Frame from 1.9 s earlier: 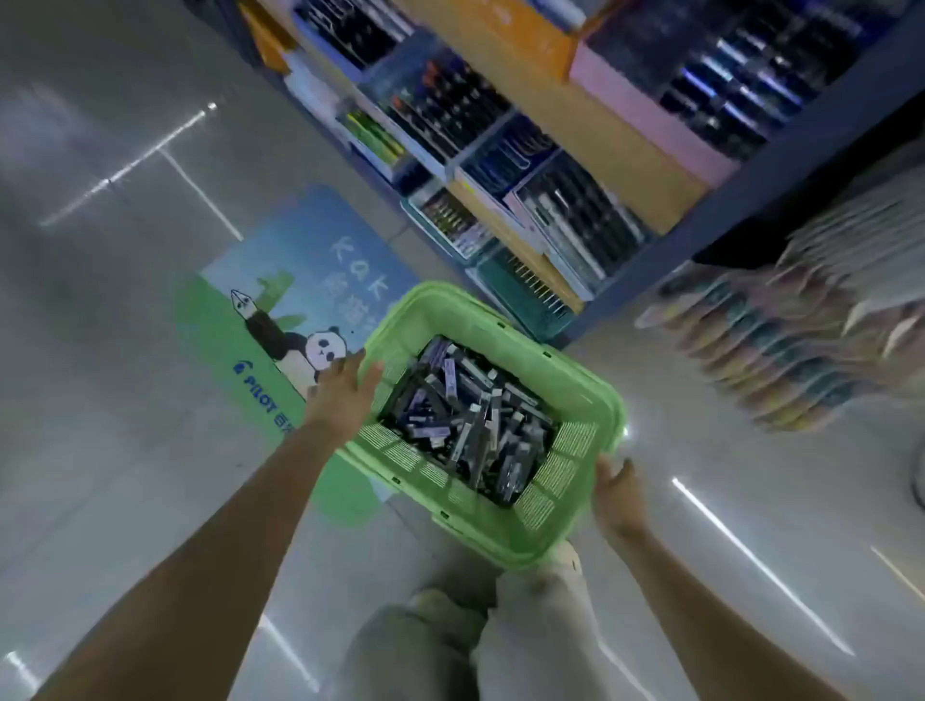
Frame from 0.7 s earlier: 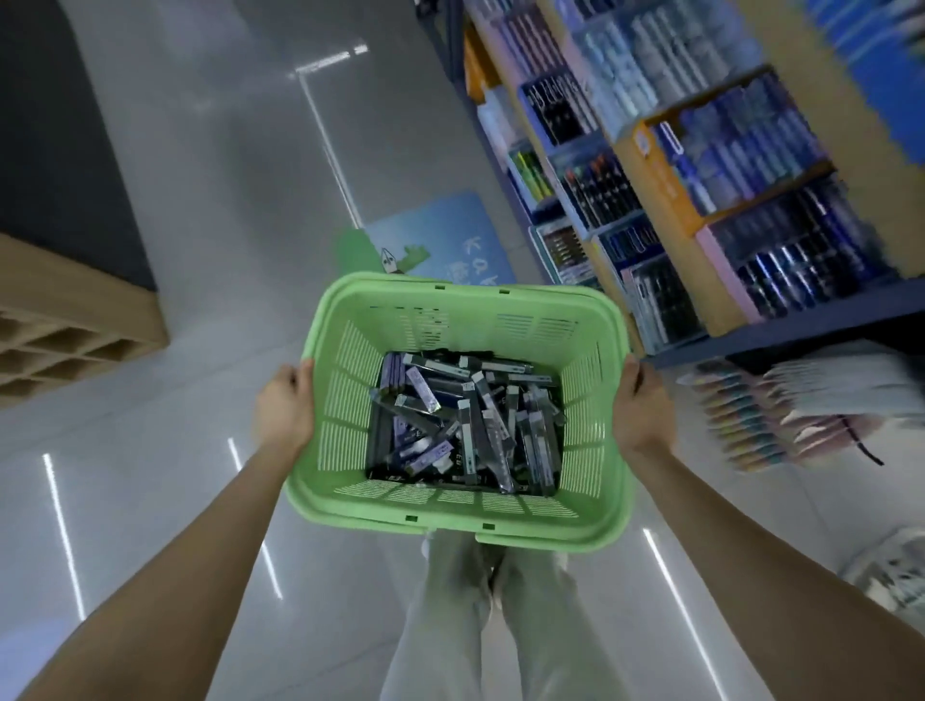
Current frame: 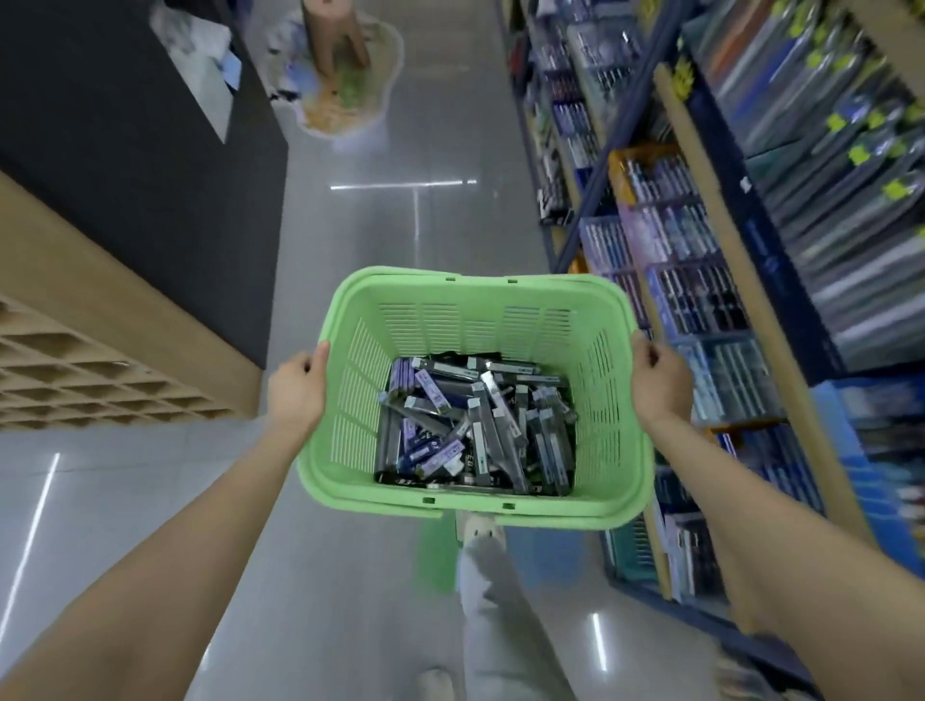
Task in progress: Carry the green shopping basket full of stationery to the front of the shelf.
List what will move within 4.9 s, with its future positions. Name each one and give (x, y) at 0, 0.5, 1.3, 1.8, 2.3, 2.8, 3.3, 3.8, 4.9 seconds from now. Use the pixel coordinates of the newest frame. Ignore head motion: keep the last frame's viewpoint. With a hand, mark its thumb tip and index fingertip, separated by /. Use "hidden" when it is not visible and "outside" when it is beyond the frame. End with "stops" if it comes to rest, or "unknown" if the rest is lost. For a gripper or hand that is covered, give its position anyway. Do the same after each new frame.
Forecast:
green shopping basket: (477, 402) (454, 210) outside outside outside outside outside outside outside
left hand: (318, 342)/(314, 381) (320, 171)/(318, 197) outside outside outside outside outside outside outside
right hand: (642, 331)/(633, 368) (574, 127)/(572, 164) outside outside outside outside outside outside outside

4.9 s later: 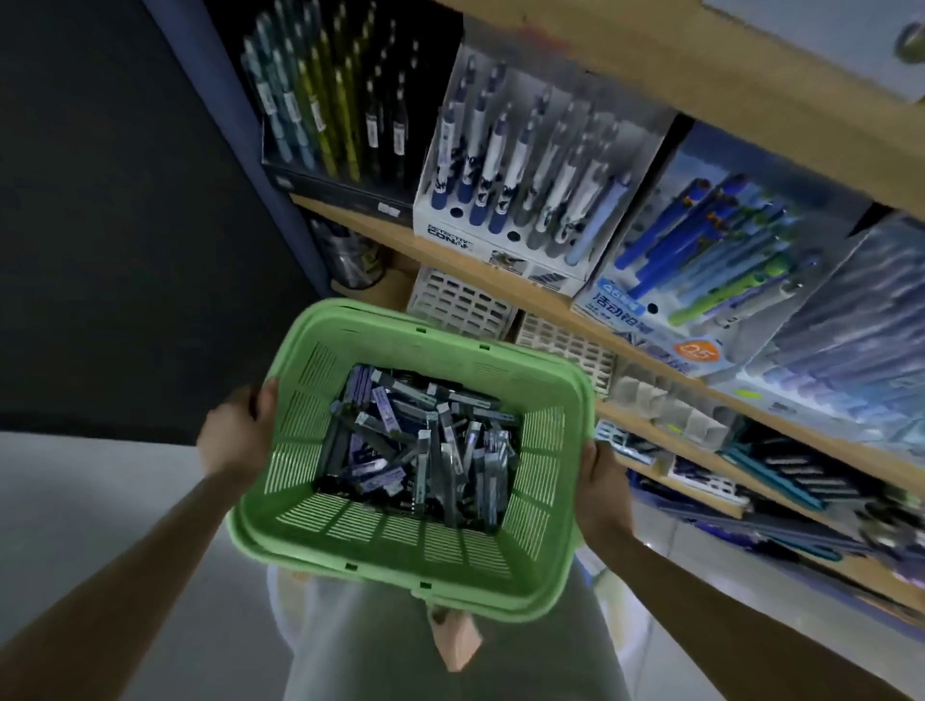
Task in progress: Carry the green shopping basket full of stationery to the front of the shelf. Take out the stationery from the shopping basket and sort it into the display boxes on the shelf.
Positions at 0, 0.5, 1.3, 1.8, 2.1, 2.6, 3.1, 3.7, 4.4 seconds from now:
green shopping basket: (416, 457) (408, 493) (445, 507) (450, 494) stops
left hand: (269, 379)/(262, 410) (257, 436)/(252, 463) (352, 475)/(349, 500) (374, 469)/(371, 489) (376, 470)/(372, 489) (412, 479)/(408, 474) (424, 485)/(405, 479) (416, 482)/(415, 485) (414, 484)/(417, 487)
right hand: (589, 441)/(580, 462) (576, 462)/(569, 482) (548, 487)/(545, 503) (534, 473)/(533, 483) (533, 470)/(531, 478) (504, 480)/(503, 472) (460, 482)/(466, 465) (451, 474)/(457, 471) (418, 460)/(416, 457)

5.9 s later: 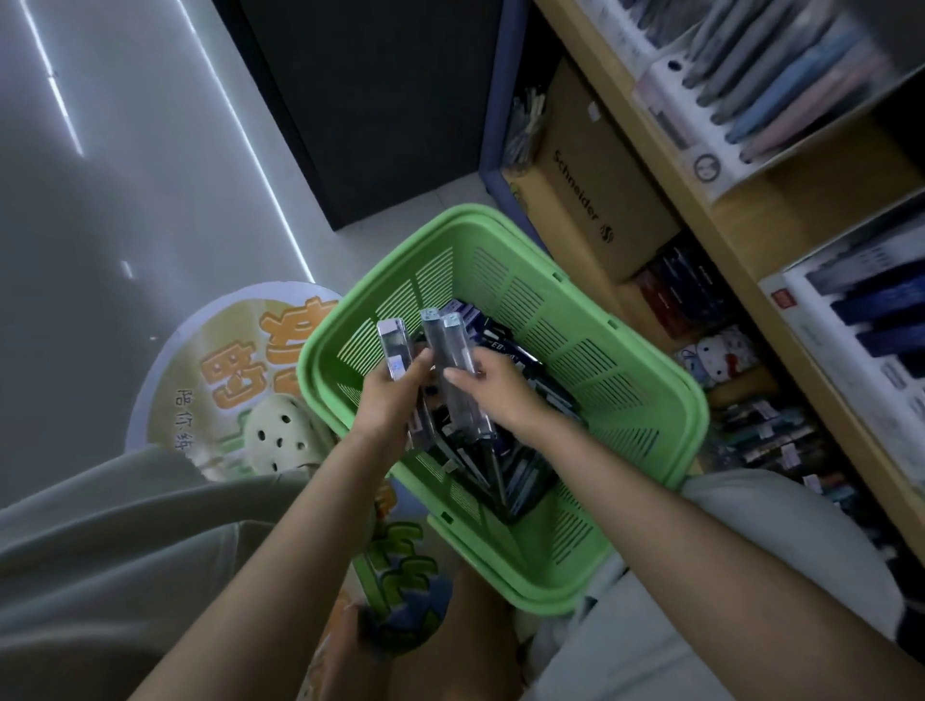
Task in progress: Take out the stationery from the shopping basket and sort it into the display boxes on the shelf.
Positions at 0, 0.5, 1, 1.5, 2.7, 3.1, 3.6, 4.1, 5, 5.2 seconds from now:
bunch of clear gray lead cases: (402, 376) (379, 383) (393, 367) (410, 357) (549, 403) (735, 421) outside outside outside outside
blue 0.7 lead case: hidden hidden hidden hidden (678, 387) outside hidden hidden hidden hidden
navy ED lead case: hidden hidden hidden hidden (631, 414) (867, 453) outside outside outside outside
navy ED lead case: hidden hidden hidden hidden (595, 420) (805, 438) outside outside outside outside
left hand: (430, 352)/(438, 360) (413, 350)/(426, 359) (408, 335)/(407, 334) (424, 326)/(423, 328) (613, 373)/(588, 361) (845, 376)/(813, 379) outside outside outside outside
right hand: (447, 369)/(444, 360) (406, 383)/(411, 344) (483, 420)/(495, 394) (470, 420)/(485, 410) (653, 380)/(622, 382) outside unknown

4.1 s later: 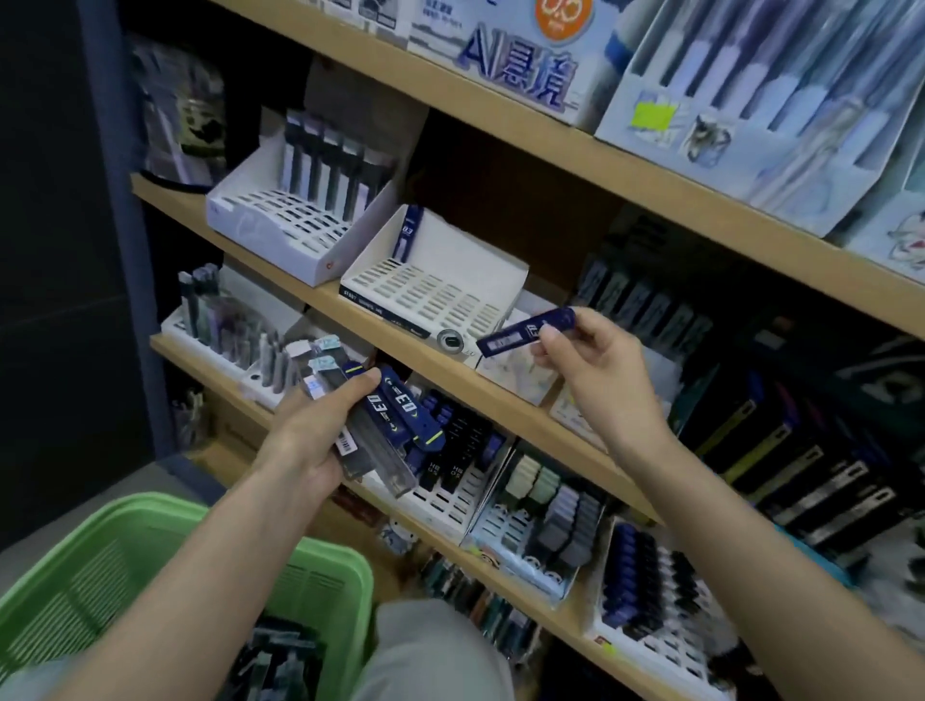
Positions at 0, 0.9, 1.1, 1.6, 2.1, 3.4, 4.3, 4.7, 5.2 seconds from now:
bunch of clear gray lead cases: (344, 412) (274, 372) (273, 372) (271, 376) (271, 383) (272, 373) (273, 378) stops
blue 0.7 lead case: (526, 332) (427, 242) stops
navy ED lead case: (410, 409) (335, 369) (334, 368) (331, 373) (331, 379) (330, 357) (442, 254) (454, 251) (443, 252)
navy ED lead case: (380, 408) (309, 368) stops
left hand: (379, 367)/(368, 367) (304, 329)/(296, 332) (305, 330)/(294, 331) (304, 334)/(293, 335) (304, 341)/(291, 342) (299, 329)/(297, 324) (300, 332)/(288, 330) (304, 334)/(288, 332) (309, 336)/(294, 331)
right hand: (540, 328)/(530, 321) (433, 224)/(438, 206) (428, 233)/(428, 217) (422, 247)/(425, 215) (420, 230)/(420, 189) (313, 361)/(325, 346) (447, 234)/(440, 239) (454, 232)/(451, 231) (441, 235)/(448, 222)

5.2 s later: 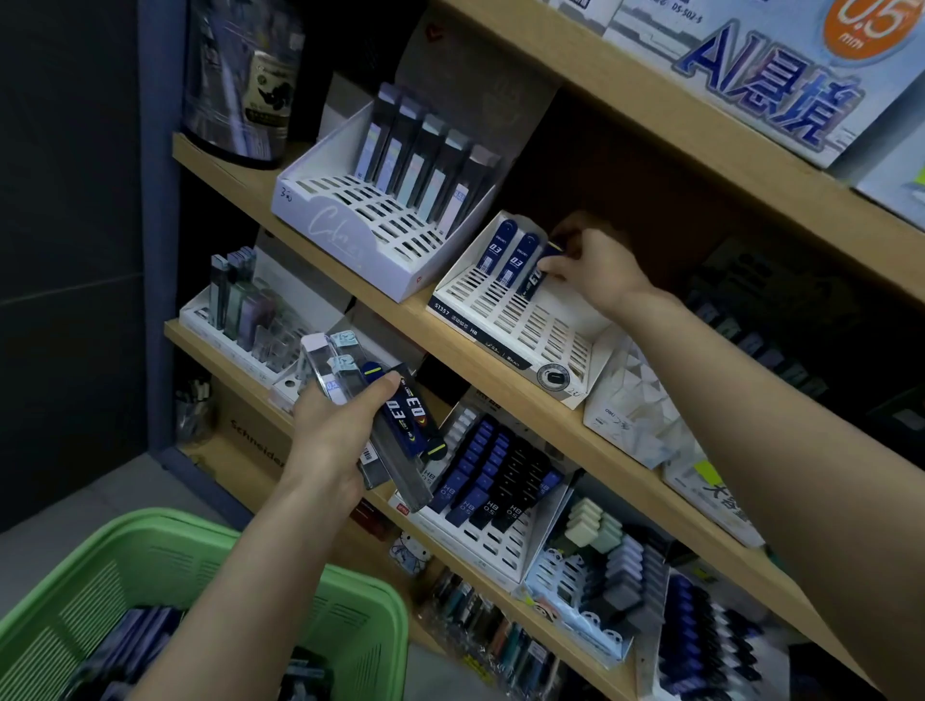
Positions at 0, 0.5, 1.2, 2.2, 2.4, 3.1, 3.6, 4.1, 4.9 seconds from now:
bunch of clear gray lead cases: (360, 416) (358, 418) (352, 416) (389, 423) (390, 422) (389, 422) (385, 428) (390, 426) (380, 421)
black ED lead case: (418, 413) (414, 414) (413, 400) (572, 289) (563, 280) stops
navy ED lead case: (396, 412) (394, 412) (390, 406) (422, 418) (423, 420) (424, 420) (421, 424) (424, 423) (419, 412)
left hand: (398, 365)/(382, 358) (394, 367)/(378, 363) (393, 363)/(382, 362) (434, 379)/(432, 376) (435, 378)/(429, 375) (435, 378)/(426, 372) (432, 382)/(427, 381) (435, 380)/(427, 376) (414, 370)/(416, 373)
right hand: (539, 253)/(546, 238) (551, 253)/(553, 252) (411, 423)/(413, 412) (585, 271)/(575, 268) (582, 255)/(589, 257) (584, 261)/(587, 245) (586, 258)/(590, 247) (574, 263)/(578, 251) (497, 320)/(495, 301)

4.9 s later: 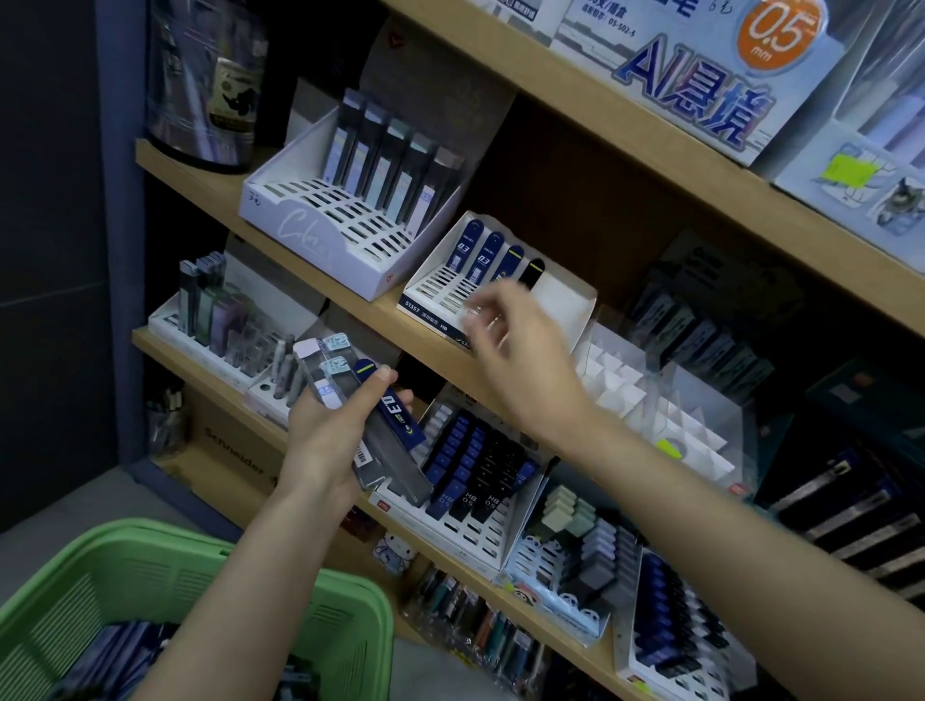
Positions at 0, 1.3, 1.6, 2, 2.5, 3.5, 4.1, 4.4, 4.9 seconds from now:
bunch of clear gray lead cases: (356, 416) (347, 409) (348, 409) (345, 411) (334, 405) (294, 411) (251, 279) (241, 256) (253, 261)
navy ED lead case: (393, 406) (471, 243) (467, 244) (462, 249) (467, 239) (467, 239) (467, 239) hidden hidden
clear gray lead case: hidden hidden hidden (370, 413) (365, 400) (397, 302) (384, 150) (378, 165) (389, 154)
left hand: (386, 366)/(389, 368) (384, 368)/(374, 363) (385, 368)/(374, 362) (382, 369)/(373, 366) (352, 346)/(359, 358) (314, 360)/(323, 358) (272, 232)/(286, 242) (258, 208)/(275, 220) (270, 213)/(284, 225)
right hand: (464, 314)/(462, 297) (477, 228)/(481, 213) (475, 225)/(478, 200) (473, 236)/(472, 216) (383, 341)/(391, 317) (383, 314)/(380, 335) (380, 144)/(359, 156) (369, 137)/(403, 129) (371, 149)/(391, 159)

